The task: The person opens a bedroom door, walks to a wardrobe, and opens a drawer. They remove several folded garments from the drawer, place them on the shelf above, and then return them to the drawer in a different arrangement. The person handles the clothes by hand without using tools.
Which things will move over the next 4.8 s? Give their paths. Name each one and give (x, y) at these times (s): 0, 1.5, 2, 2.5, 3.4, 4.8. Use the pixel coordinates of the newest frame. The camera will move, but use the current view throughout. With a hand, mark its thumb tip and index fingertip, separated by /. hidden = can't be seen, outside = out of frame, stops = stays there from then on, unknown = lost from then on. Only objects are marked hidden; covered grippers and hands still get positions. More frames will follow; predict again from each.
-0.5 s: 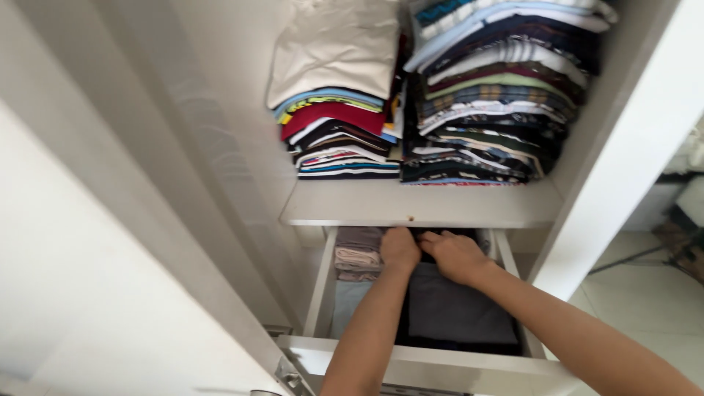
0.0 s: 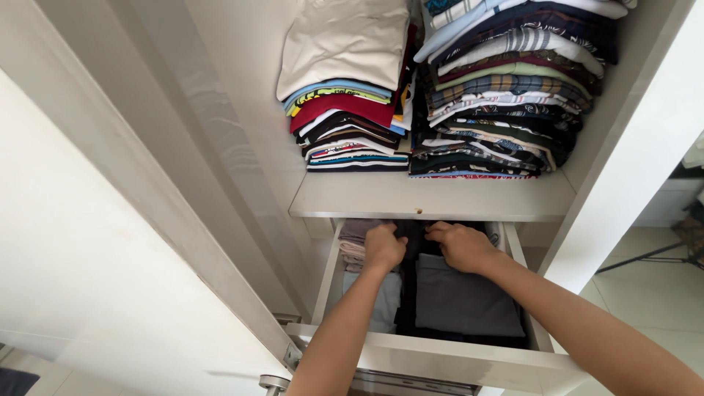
left hand: (406, 238)/(396, 226) (409, 233)/(414, 222) (417, 227)/(418, 218) (401, 220)/(406, 216) (451, 241)/(443, 234) (417, 251)/(404, 223)
right hand: (445, 245)/(428, 239) (447, 220)/(469, 184) (431, 221)/(439, 212) (422, 241)/(424, 231) (423, 233)/(410, 226) (434, 242)/(428, 234)

